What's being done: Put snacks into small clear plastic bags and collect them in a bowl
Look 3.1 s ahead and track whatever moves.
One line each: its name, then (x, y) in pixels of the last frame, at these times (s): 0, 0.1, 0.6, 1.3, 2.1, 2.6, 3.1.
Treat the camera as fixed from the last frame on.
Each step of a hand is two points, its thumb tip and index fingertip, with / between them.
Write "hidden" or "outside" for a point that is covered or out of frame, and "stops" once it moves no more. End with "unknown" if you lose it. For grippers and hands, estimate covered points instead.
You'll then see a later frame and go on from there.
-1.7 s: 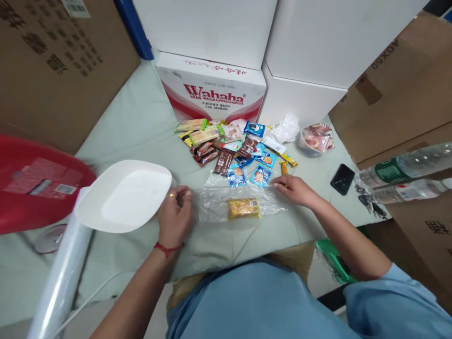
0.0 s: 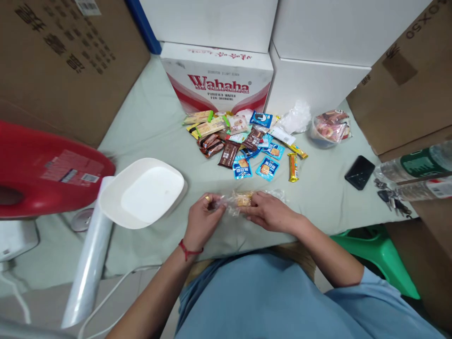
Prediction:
yellow snack packet: (244, 200) (244, 201) (245, 195) (236, 194) (276, 196) (318, 151) (344, 124)
clear plastic wrap sheet: (247, 201) (251, 201) (255, 195) (236, 194) (276, 197) (319, 151) (344, 124)
left hand: (226, 202)/(225, 202) (233, 203)/(234, 203) (249, 211)/(254, 196) (228, 229)/(238, 221) (262, 222)/(262, 198) unknown
right hand: (247, 218)/(237, 211) (247, 221)/(239, 214) (277, 201)/(275, 192) (226, 204)/(236, 193) (288, 197)/(286, 187) unknown

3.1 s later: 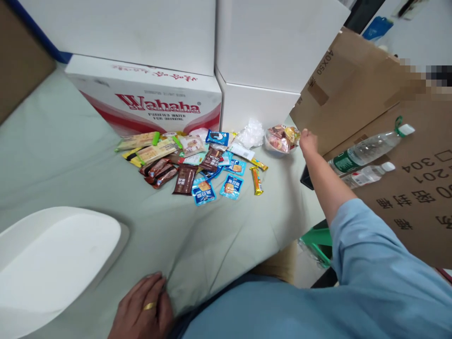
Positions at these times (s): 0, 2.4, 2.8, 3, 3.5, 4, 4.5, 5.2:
yellow snack packet: (292, 136) (299, 107) stops
clear plastic wrap sheet: (292, 136) (299, 107) stops
clear plastic wrap sheet: hidden (247, 136) (257, 135) (249, 181) (245, 215) (238, 209) (214, 214) (189, 201)
right hand: (307, 129)/(302, 136) (258, 141)/(254, 137) (270, 138)/(271, 142) (265, 171)/(268, 175) (261, 199)/(263, 203) (252, 195)/(253, 195) (222, 217)/(222, 205) (233, 196)/(239, 194)

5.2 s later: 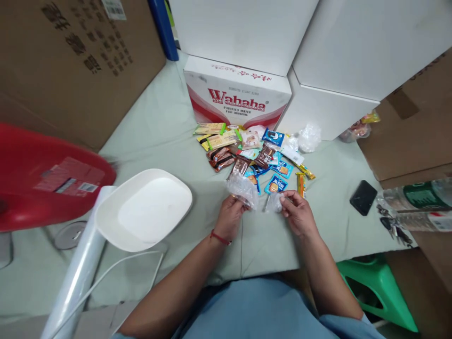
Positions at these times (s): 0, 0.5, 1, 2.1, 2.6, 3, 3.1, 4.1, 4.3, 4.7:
clear plastic wrap sheet: (243, 190) (244, 196) (244, 196) (264, 202) (266, 201) (263, 208) (263, 209) (258, 204) stops
small crumpled clear plastic piece: (274, 202) (298, 146) (296, 143) hidden hidden hidden hidden hidden hidden hidden
left hand: (249, 196)/(246, 200) (251, 206)/(249, 198) (252, 202)/(247, 196) (248, 210)/(246, 207) (253, 201)/(249, 191) (252, 200)/(251, 202) (251, 199)/(250, 201) (237, 187)/(241, 196) stops
right hand: (283, 197)/(285, 197) (304, 152)/(305, 148) (265, 208)/(263, 207) (275, 195)/(276, 196) (275, 197)/(276, 203) (272, 199)/(274, 200) (274, 198)/(275, 201) (281, 200)/(282, 203) (269, 206)/(272, 207) (271, 211)/(274, 214)

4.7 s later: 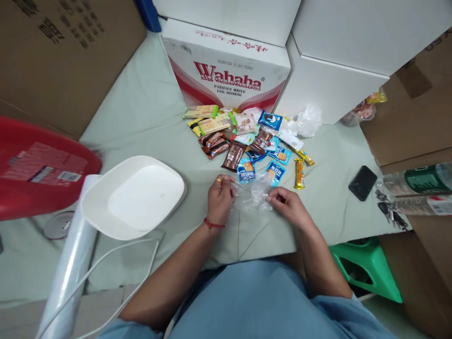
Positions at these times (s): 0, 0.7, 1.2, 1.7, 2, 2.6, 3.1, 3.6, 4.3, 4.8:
clear plastic wrap sheet: (252, 193) (256, 194) (255, 193) (266, 194) (261, 196) (266, 194) (271, 187) (277, 206) (260, 211) (271, 218)
left hand: (230, 173)/(234, 183) (231, 173)/(235, 183) (231, 173)/(234, 183) (232, 174)/(235, 183) (233, 175)/(237, 183) (231, 174)/(237, 181) (223, 173)/(231, 179) (237, 193)/(239, 188) (226, 218)/(225, 192) (256, 202)/(258, 211)
right hand: (267, 198)/(270, 201) (284, 189)/(286, 193) (268, 187)/(269, 188) (304, 190)/(300, 191) (281, 200)/(281, 179) (294, 193)/(291, 184) (316, 188)/(319, 188) (330, 190)/(314, 189) (287, 199)/(287, 184) (297, 203)/(290, 190)

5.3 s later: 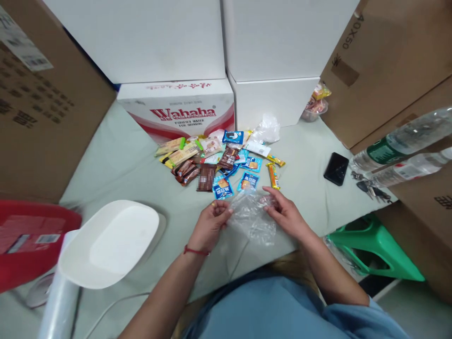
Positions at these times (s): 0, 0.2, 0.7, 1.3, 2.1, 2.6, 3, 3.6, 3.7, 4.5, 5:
clear plastic wrap sheet: (253, 215) (242, 211) (230, 210) (223, 212) (233, 237) (237, 232) (237, 238) (235, 238) (235, 237) (238, 242) (240, 242)
pale pink snack packet: (211, 145) (211, 145) (211, 145) (211, 145) (211, 145) (211, 145) (211, 145) (206, 147) (205, 148) (230, 222) (234, 223)
left hand: (237, 210)/(229, 210) (217, 218)/(209, 216) (196, 225)/(190, 219) (202, 226)/(205, 213) (204, 234)/(209, 225) (202, 223)/(207, 215) (216, 221)/(212, 204) stops
right hand: (265, 209)/(261, 191) (265, 203)/(264, 189) (263, 197)/(265, 188) (242, 212)/(237, 213) (239, 249)/(230, 247) (212, 279)/(200, 269) (254, 220)/(248, 206) (204, 162)/(198, 151) (207, 157)/(204, 145) (238, 224)/(231, 209) (238, 235)/(228, 220)

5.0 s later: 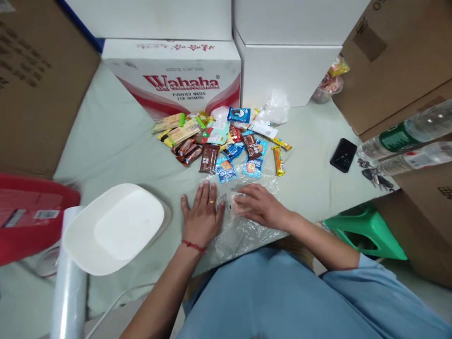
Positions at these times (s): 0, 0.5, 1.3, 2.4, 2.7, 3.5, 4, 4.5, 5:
red snack packet: (235, 134) (235, 134) (235, 134) (236, 137) (243, 200) (242, 208) stops
left hand: (222, 203)/(218, 183) (218, 212)/(219, 192) (218, 212)/(218, 194) (213, 212)/(214, 194) (215, 213)/(215, 193) (208, 215)/(208, 195) (213, 230)/(208, 231) (210, 231)/(192, 220) (212, 261)/(223, 240)
right hand: (242, 215)/(233, 201) (247, 206)/(238, 194) (238, 148)/(239, 141) (241, 131)/(238, 131) (246, 190)/(239, 190) (247, 221)/(233, 208) (272, 243)/(263, 229) (275, 238)/(267, 233) (281, 234)/(273, 235)

